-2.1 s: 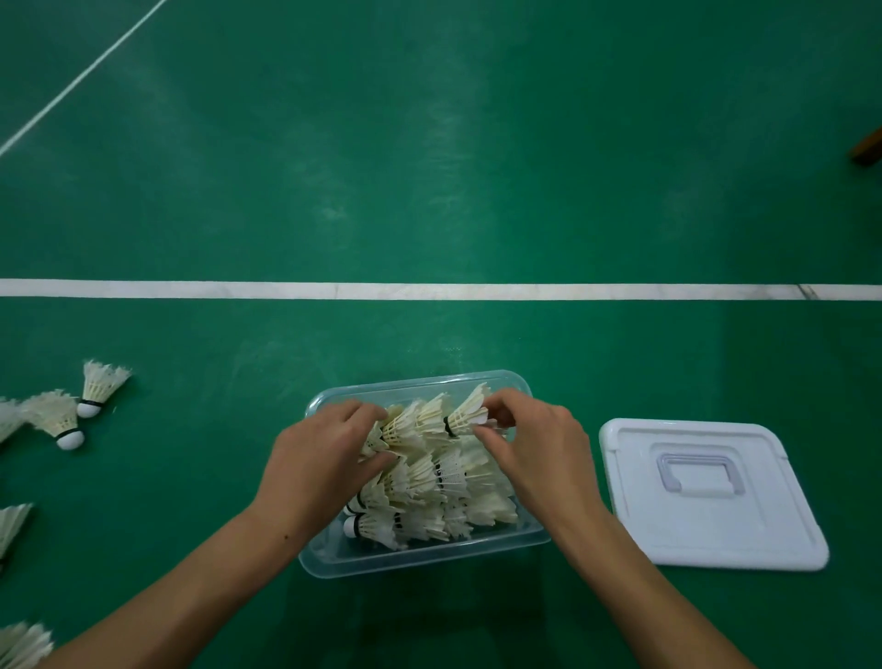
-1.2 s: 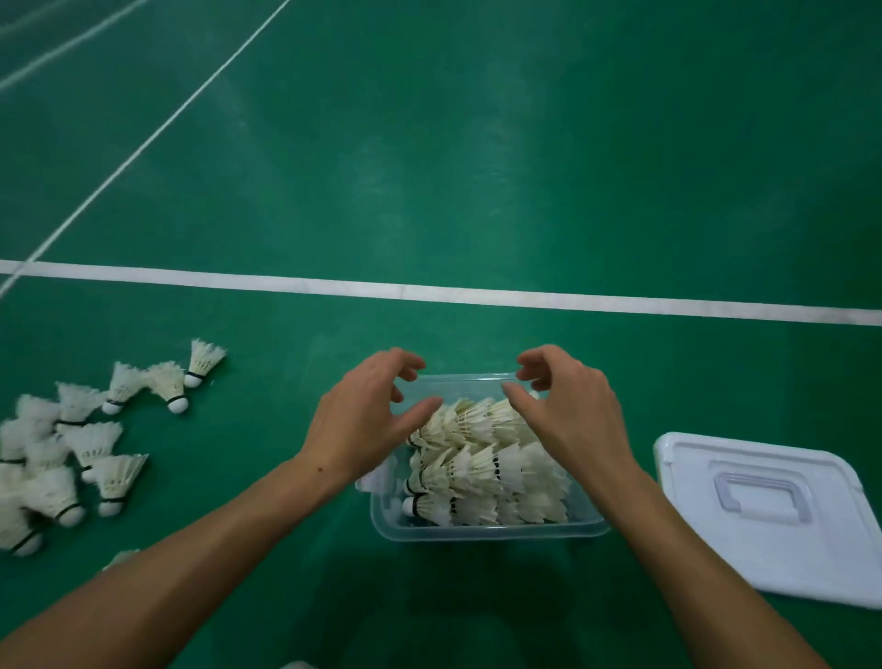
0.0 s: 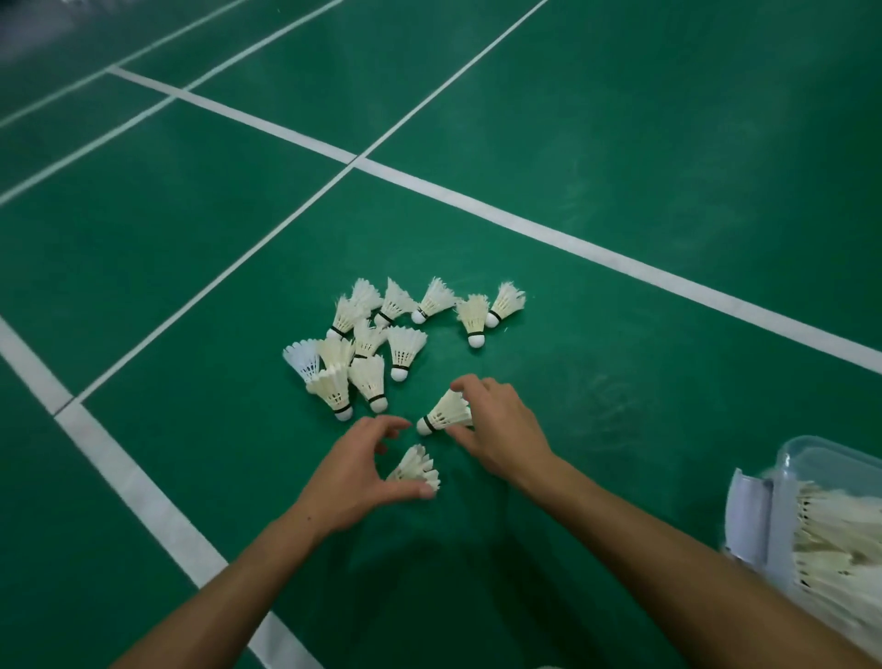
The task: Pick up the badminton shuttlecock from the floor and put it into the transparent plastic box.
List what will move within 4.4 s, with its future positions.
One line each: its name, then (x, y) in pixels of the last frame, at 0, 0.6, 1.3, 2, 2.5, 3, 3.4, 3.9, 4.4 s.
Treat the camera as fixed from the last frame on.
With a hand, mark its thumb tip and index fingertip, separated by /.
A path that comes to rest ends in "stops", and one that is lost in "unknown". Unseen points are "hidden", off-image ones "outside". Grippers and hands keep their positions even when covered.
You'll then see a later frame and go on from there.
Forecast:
white feather shuttlecock: (445, 412) (490, 398) (757, 475) (836, 620) (807, 614) (797, 614) stops
white feather shuttlecock: (413, 469) (392, 383) (731, 442) outside outside outside outside outside outside
white feather shuttlecock: (369, 382) (471, 385) (684, 390) outside outside outside outside outside outside
left hand: (434, 493)/(412, 424) (405, 407)/(383, 364) (704, 478)/(707, 403) outside outside outside outside outside outside
right hand: (448, 423)/(456, 386) (499, 403)/(498, 372) (770, 492)/(790, 444) (879, 643)/outside (873, 653)/(874, 583) outside outside outside outside

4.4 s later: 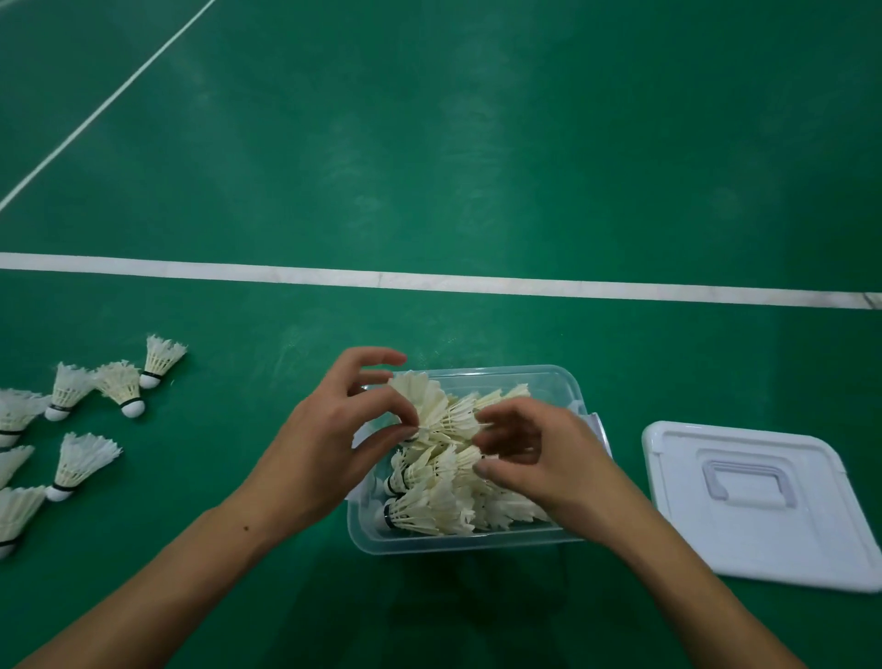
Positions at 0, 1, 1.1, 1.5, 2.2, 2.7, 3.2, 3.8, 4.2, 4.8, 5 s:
white feather shuttlecock: (415, 400) (490, 493) (489, 496) (485, 498) (470, 520) hidden hidden hidden hidden hidden hidden
white feather shuttlecock: (160, 360) (160, 360) (160, 360) (160, 360) (160, 360) (160, 360) (160, 360) (156, 357) (167, 373) (376, 348) (456, 397)
cream feather shuttlecock: (121, 388) (121, 388) (121, 388) (121, 388) (121, 388) (121, 388) (121, 388) (121, 388) (129, 397) (304, 354) (388, 396)
white feather shuttlecock: (80, 463) (80, 463) (80, 463) (80, 463) (80, 463) (80, 463) (80, 463) (80, 463) (120, 431) (284, 406) (362, 448)
left hand: (412, 434)/(412, 431) (448, 508)/(453, 463) (451, 511)/(454, 464) (449, 515)/(454, 470) (428, 469)/(414, 430) (232, 451)/(211, 423) (59, 463)/(24, 436) (121, 432)/(66, 355) (134, 423)/(108, 412) (307, 429)/(280, 381) (390, 482)/(362, 427)
right hand: (475, 471)/(477, 421) (514, 509)/(499, 451) (513, 513)/(491, 458) (514, 518)/(490, 472) (494, 457)/(495, 421) (267, 439)/(271, 401) (132, 419)/(134, 391) (172, 351)/(162, 329) (175, 365)/(166, 344) (393, 350)/(393, 305) (473, 402)/(475, 356)

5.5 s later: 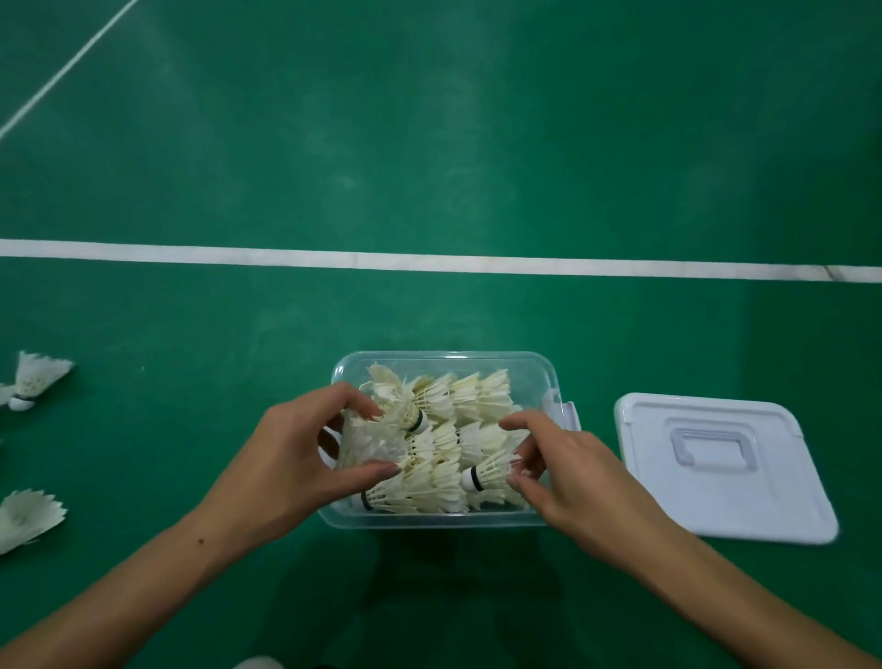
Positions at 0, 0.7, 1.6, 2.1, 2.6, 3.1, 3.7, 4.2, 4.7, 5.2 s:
white feather shuttlecock: (493, 470) (462, 488) hidden hidden hidden hidden hidden hidden hidden hidden
cream feather shuttlecock: (395, 400) (414, 413) (513, 454) (487, 482) (480, 484) hidden hidden hidden hidden hidden
white feather shuttlecock: (369, 444) (381, 451) (428, 446) (419, 449) (421, 444) (470, 419) (558, 449) (507, 478) (504, 477) (512, 485)
left hand: (396, 477)/(375, 424) (408, 480)/(401, 432) (449, 480)/(470, 394) (440, 481)/(450, 405) (438, 479)/(449, 390) (503, 463)/(498, 377) (530, 503)/(527, 442) (505, 507)/(500, 457) (506, 490)/(500, 444) (474, 430)/(453, 398)
right hand: (509, 472)/(499, 418) (473, 479)/(464, 424) (517, 471)/(510, 399) (489, 484)/(489, 425) (480, 498)/(480, 425) (488, 443)/(491, 396) (581, 464)/(580, 419) (514, 488)/(511, 447) (511, 489)/(504, 433) (479, 434)/(496, 383)

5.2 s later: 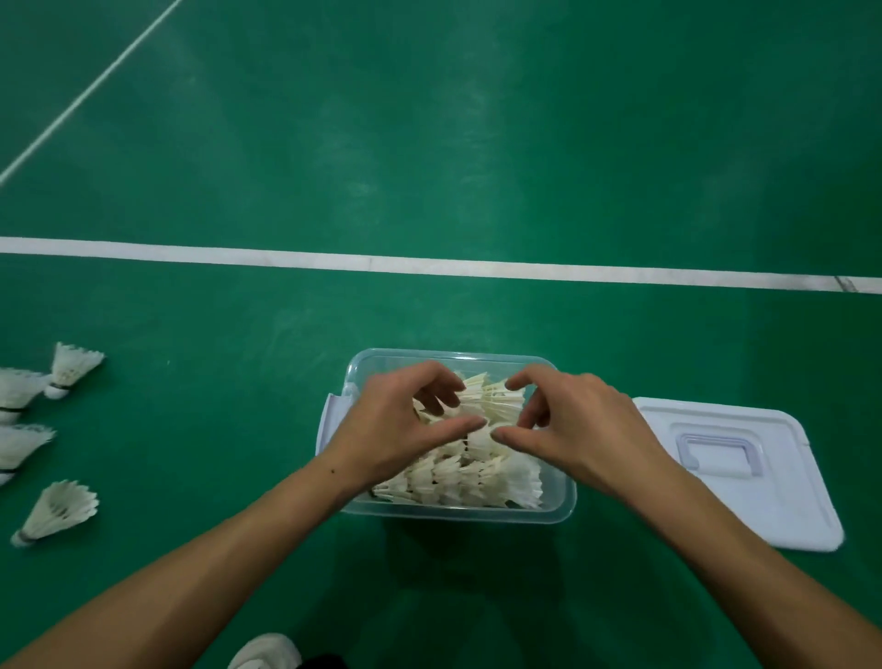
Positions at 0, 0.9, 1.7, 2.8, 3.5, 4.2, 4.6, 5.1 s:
white feather shuttlecock: (70, 368) (70, 368) (73, 367) (408, 377) (388, 415) hidden hidden hidden
cream feather shuttlecock: (57, 512) (57, 512) (34, 456) (274, 378) (328, 390) (353, 374) (398, 381) (391, 402)
frayed white feather shuttlecock: (19, 448) (19, 448) (12, 439) (246, 342) (302, 351) (337, 338) stops
left hand: (481, 423)/(461, 393) (44, 501)/(14, 483) (37, 476)/(15, 456) (283, 416)/(253, 374) (319, 423)/(311, 384) (352, 404)/(345, 366) (354, 407)/(353, 362) (346, 404)/(350, 372)
right hand: (486, 427)/(502, 380) (96, 457)/(113, 421) (57, 364)/(59, 354) (417, 386)/(414, 369) (362, 421)/(364, 405) (378, 404)/(383, 370) (422, 411)/(424, 400) (410, 431)/(404, 418)

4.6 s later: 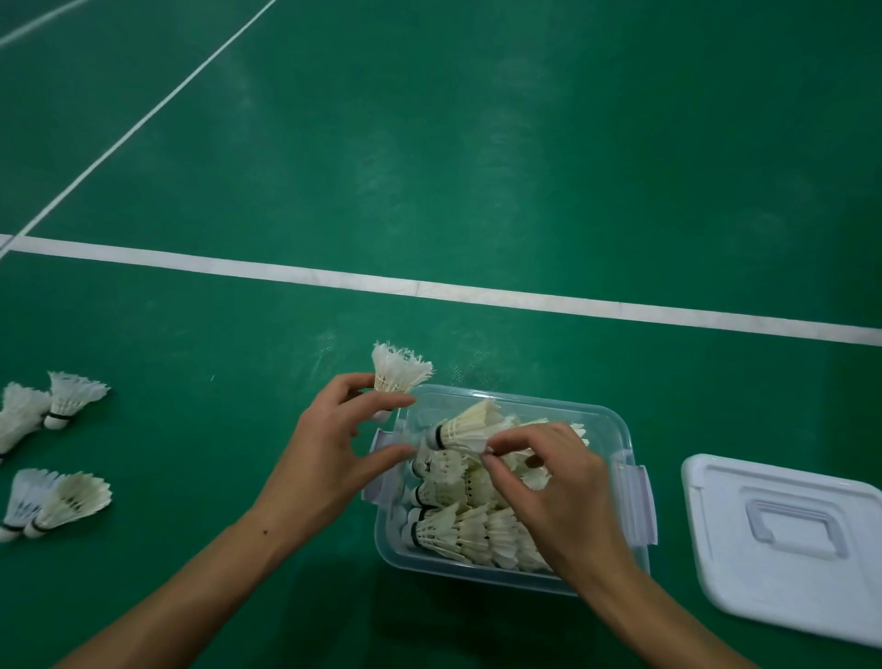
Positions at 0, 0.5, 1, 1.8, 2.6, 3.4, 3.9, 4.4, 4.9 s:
cream feather shuttlecock: (466, 430) (450, 448) (453, 442) (453, 442) hidden hidden hidden hidden hidden
frayed white feather shuttlecock: (397, 375) (399, 380) (418, 397) (501, 426) (473, 447) hidden hidden hidden hidden
white feather shuttlecock: (72, 397) (72, 397) (72, 397) (72, 397) (72, 397) (72, 397) (72, 397) (72, 397) (100, 387)
cream feather shuttlecock: (69, 502) (69, 502) (69, 502) (69, 502) (69, 502) (69, 502) (69, 502) (116, 498) (115, 466)
bluish-white shuttlecock: (25, 501) (25, 501) (25, 501) (25, 501) (25, 501) (25, 501) (53, 490) (81, 480) (75, 462)
left hand: (415, 453)/(416, 404) (404, 448)/(412, 414) (394, 439)/(422, 429) (439, 474)/(439, 423) (456, 472)/(441, 440) (256, 413)/(252, 405) (29, 501)/(4, 484) (80, 515)/(65, 478) (72, 483)/(55, 452)
right hand: (487, 464)/(490, 451) (466, 479)/(460, 464) (464, 483)/(464, 449) (512, 459)/(517, 447) (489, 482)/(490, 458) (324, 410)/(341, 387) (87, 454)/(107, 435) (51, 413)/(64, 403) (108, 381)/(93, 384)

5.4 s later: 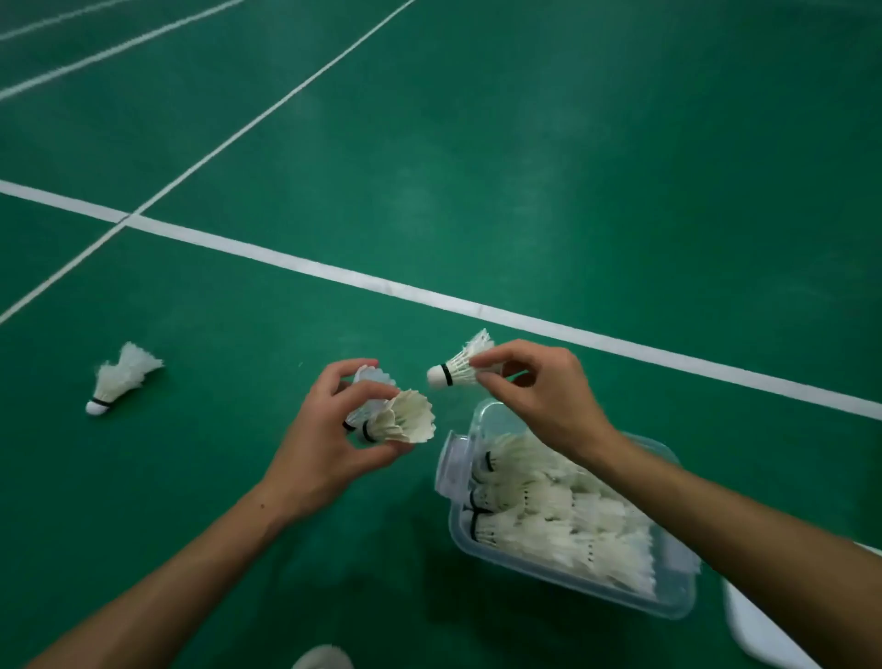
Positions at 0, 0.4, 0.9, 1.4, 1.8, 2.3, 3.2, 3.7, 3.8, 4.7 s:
white feather shuttlecock: (462, 363) (629, 436) (561, 457) (574, 453) hidden hidden hidden hidden hidden hidden
cream feather shuttlecock: (400, 419) (480, 455) (505, 460) (520, 447) (552, 427) (647, 438) (588, 467) stops
bluish-white shuttlecock: (368, 390) (458, 411) (492, 411) (506, 399) (540, 382) (569, 392) (565, 395) (548, 371) (545, 367) (524, 339)
left hand: (404, 451)/(400, 403) (489, 485)/(491, 435) (511, 487)/(519, 438) (533, 475)/(536, 424) (576, 453)/(574, 405) (537, 426)/(551, 407) (498, 423)/(504, 413) (368, 388)/(374, 373) (344, 386)/(347, 371) (391, 360)/(392, 346)
right hand: (482, 375)/(475, 362) (650, 461)/(645, 446) (561, 484)/(556, 469) (592, 477)/(592, 467) (573, 456)/(580, 437) (675, 462)/(682, 457) (597, 477)/(601, 466) (541, 370)/(543, 364) (547, 370)/(551, 357) (526, 335)/(519, 322)

